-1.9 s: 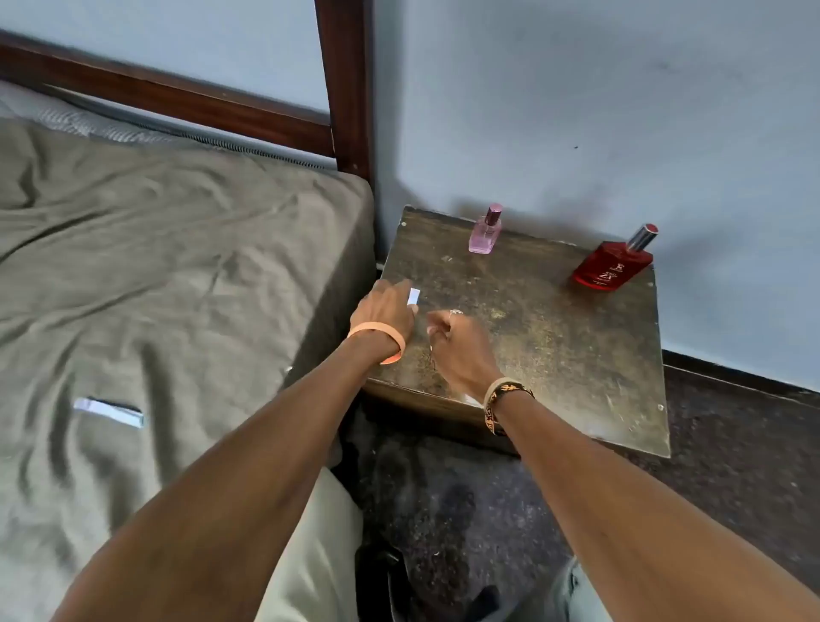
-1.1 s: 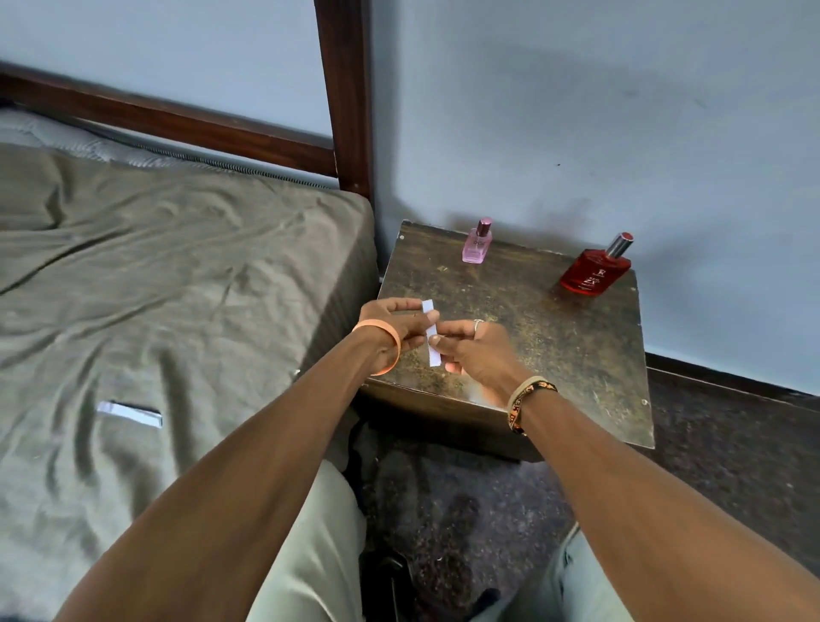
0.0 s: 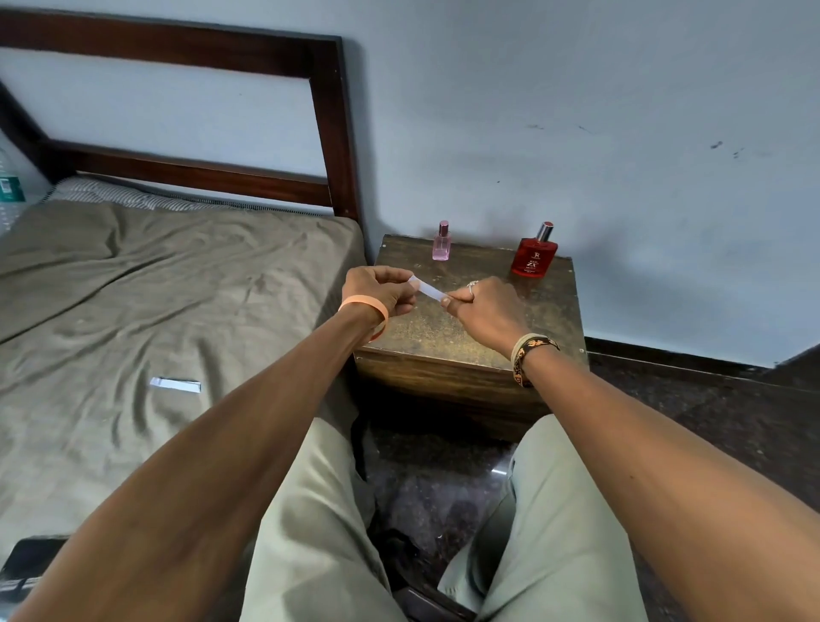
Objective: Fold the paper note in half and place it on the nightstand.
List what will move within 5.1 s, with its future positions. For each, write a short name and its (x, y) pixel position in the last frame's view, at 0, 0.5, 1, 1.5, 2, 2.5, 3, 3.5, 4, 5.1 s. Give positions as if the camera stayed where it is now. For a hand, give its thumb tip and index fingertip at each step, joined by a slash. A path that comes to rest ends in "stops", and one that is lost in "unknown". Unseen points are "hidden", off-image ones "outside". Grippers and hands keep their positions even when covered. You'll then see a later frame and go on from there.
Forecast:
white paper strip: (432, 292) (433, 295) (428, 309) (424, 320) (421, 330) (423, 317) (440, 291) (496, 293) (491, 315) (490, 330)
white paper strip: (432, 292) (432, 295) (421, 306) (412, 315) (404, 322) (403, 319) (393, 309) stops
left hand: (421, 285)/(413, 281) (424, 294)/(419, 290) (428, 300)/(427, 296) (424, 309)/(426, 310) (384, 318)/(387, 317) (385, 305)/(383, 300) (432, 288)/(444, 299) (477, 294)/(480, 284) (483, 300)/(486, 291) (495, 331)/(495, 337)
right hand: (444, 297)/(441, 302) (422, 300)/(426, 306) (424, 297)/(434, 308) (431, 304)/(435, 314) (413, 301)/(413, 304) (419, 300)/(421, 298) (445, 272)/(443, 267) (498, 272)/(503, 267) (493, 309)/(494, 285) (487, 316)/(488, 315)

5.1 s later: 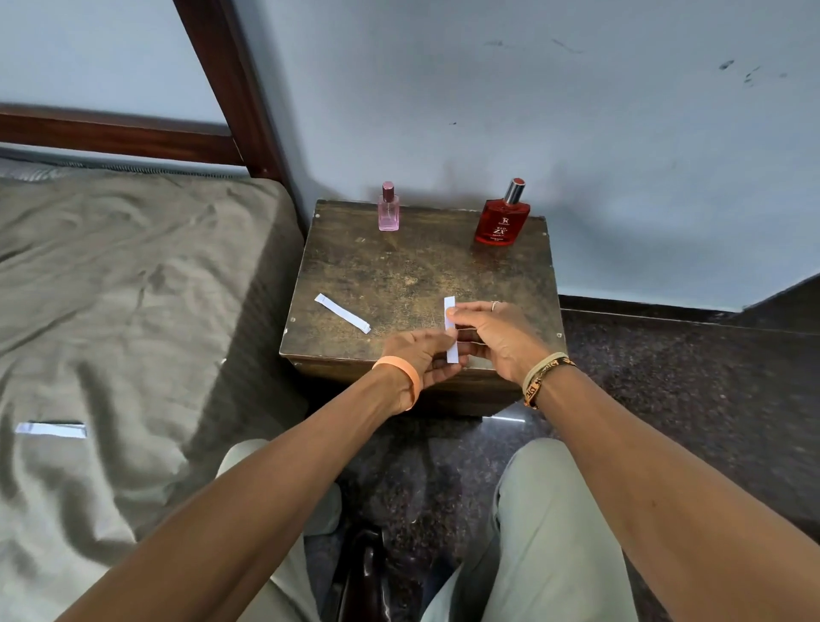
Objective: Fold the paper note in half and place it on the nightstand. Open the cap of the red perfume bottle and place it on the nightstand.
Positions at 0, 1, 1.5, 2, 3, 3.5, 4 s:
white paper strip: (451, 330) (453, 313) (451, 320) stops
red perfume bottle: (501, 222) (501, 222) (501, 222) (501, 222) (501, 219) (516, 216) (565, 281)
silver perfume cap with red top: (515, 191) (515, 191) (515, 191) (515, 191) (514, 194) (534, 178) (591, 243)
left hand: (457, 335)/(458, 339) (464, 326)/(452, 322) (453, 320)/(443, 320) (456, 260)/(445, 249) (471, 232)/(485, 202) (478, 231)/(490, 191) (531, 282)/(545, 251)
right hand: (446, 317)/(447, 314) (453, 308)/(454, 304) (469, 299)/(473, 295) (497, 241)/(539, 218) (500, 223)/(516, 204) (515, 217)/(534, 196) (564, 281)/(586, 266)

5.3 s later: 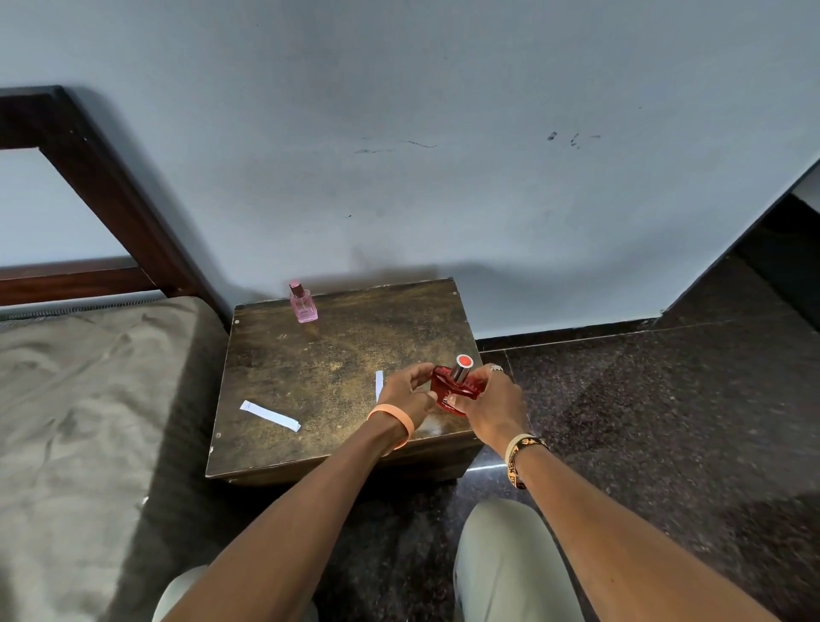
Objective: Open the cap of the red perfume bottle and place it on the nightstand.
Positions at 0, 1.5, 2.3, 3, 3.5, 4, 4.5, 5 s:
red perfume bottle: (455, 390) (465, 392) (466, 392) (463, 395) (462, 395) (461, 393) (463, 398) (459, 407)
left hand: (430, 401)/(432, 368) (463, 380)/(469, 343) (461, 379)/(474, 356) (456, 375)/(464, 363) (463, 375)/(465, 352) (457, 380)/(466, 363) (460, 376)/(460, 368) (473, 374)/(468, 366)
right hand: (443, 397)/(463, 381) (460, 393)/(464, 388) (461, 394)/(465, 394) (460, 394)/(465, 392) (460, 398)/(467, 389) stops

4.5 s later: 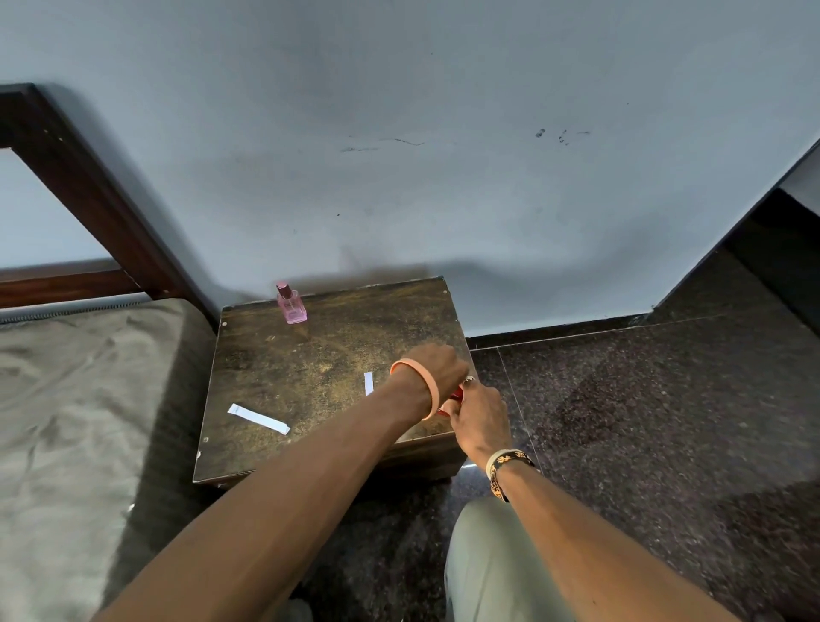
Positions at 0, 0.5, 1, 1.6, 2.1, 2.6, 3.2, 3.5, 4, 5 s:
red perfume bottle: (452, 399) (448, 408) (444, 398) (446, 400) (440, 396) stops
silver perfume cap with red top: (446, 373) (442, 370) (437, 368) (443, 372) (435, 361) (413, 346) (305, 322) (256, 354) (236, 375) (233, 380)
left hand: (449, 376)/(449, 368) (461, 375)/(456, 366) (450, 385)/(443, 369) (444, 384)/(449, 369) (444, 381)/(442, 369) (425, 373)/(417, 337) (308, 350)/(302, 321) (269, 377)/(257, 354) (244, 383)/(239, 370) (231, 393)/(213, 360)
right hand: (447, 402)/(450, 392) (448, 403)/(452, 397) (440, 401)/(446, 390) (444, 400)/(448, 398) (439, 400)/(448, 388) (444, 366)/(445, 333) (311, 339)/(301, 321) (260, 368)/(253, 350) (244, 381)/(239, 368) (276, 381)/(264, 377)

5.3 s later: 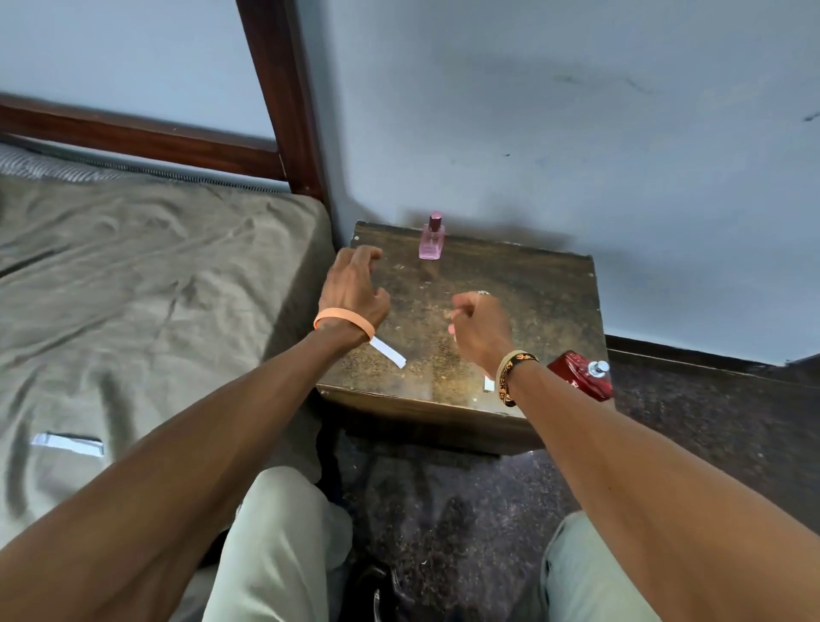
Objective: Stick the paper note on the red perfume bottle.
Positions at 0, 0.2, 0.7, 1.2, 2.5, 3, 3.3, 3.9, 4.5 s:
white paper strip: (489, 383) (489, 383) (489, 383) (491, 367) (581, 388) (559, 391) (559, 383) (561, 356) (658, 359)
red perfume bottle: (580, 376) (580, 376) (580, 376) (580, 376) (580, 376) (580, 376) (581, 382) (575, 359) (701, 337)
left hand: (377, 290)/(378, 256) (432, 297)/(435, 284) (503, 336)/(500, 337) (495, 343)/(495, 343) (584, 328)/(587, 335) (559, 343)/(565, 351) (566, 347)/(566, 351) (556, 318)/(559, 322) (657, 286)/(663, 293)
right hand: (463, 315)/(452, 302) (498, 315)/(490, 303) (539, 299)/(514, 337) (543, 305)/(508, 344) (592, 370)/(608, 342) (621, 407)/(654, 368) (588, 391)/(624, 354) (583, 354)/(595, 336) (722, 301)/(758, 255)

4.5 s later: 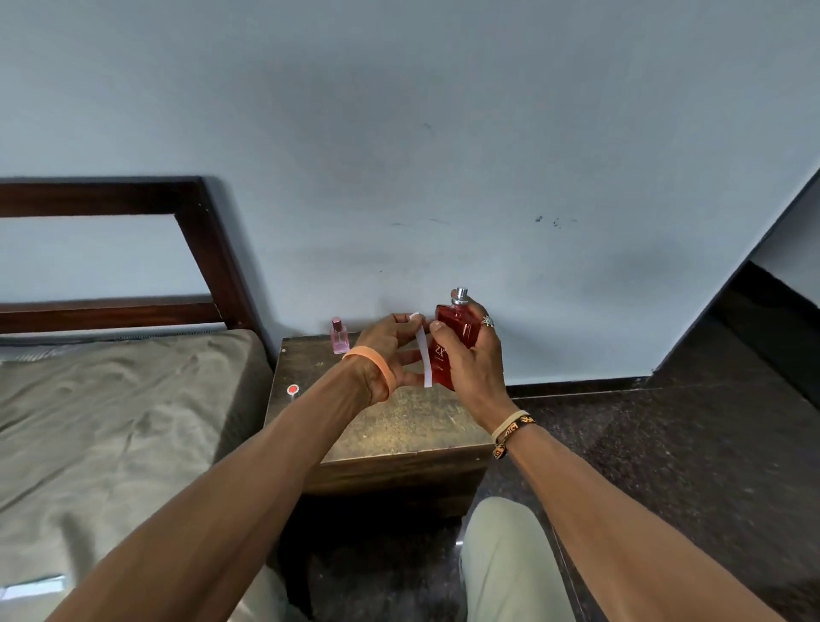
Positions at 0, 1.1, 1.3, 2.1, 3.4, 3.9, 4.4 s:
white paper strip: (424, 357) (389, 309) (392, 306) (368, 314) (360, 331) stops
red perfume bottle: (452, 342) (479, 352) (468, 356) (397, 340) (387, 348) (388, 346) (390, 371)
left hand: (423, 323)/(426, 325) (376, 273)/(390, 273) (380, 266)/(392, 269) (361, 276)/(368, 273) (355, 296)/(362, 292) (359, 297)/(366, 293) (349, 291)/(356, 288)
right hand: (436, 320)/(450, 297) (478, 311)/(462, 250) (436, 331)/(448, 252) (373, 358)/(381, 284) (359, 365)/(369, 307) (361, 364)/(373, 304) (367, 388)/(373, 323)

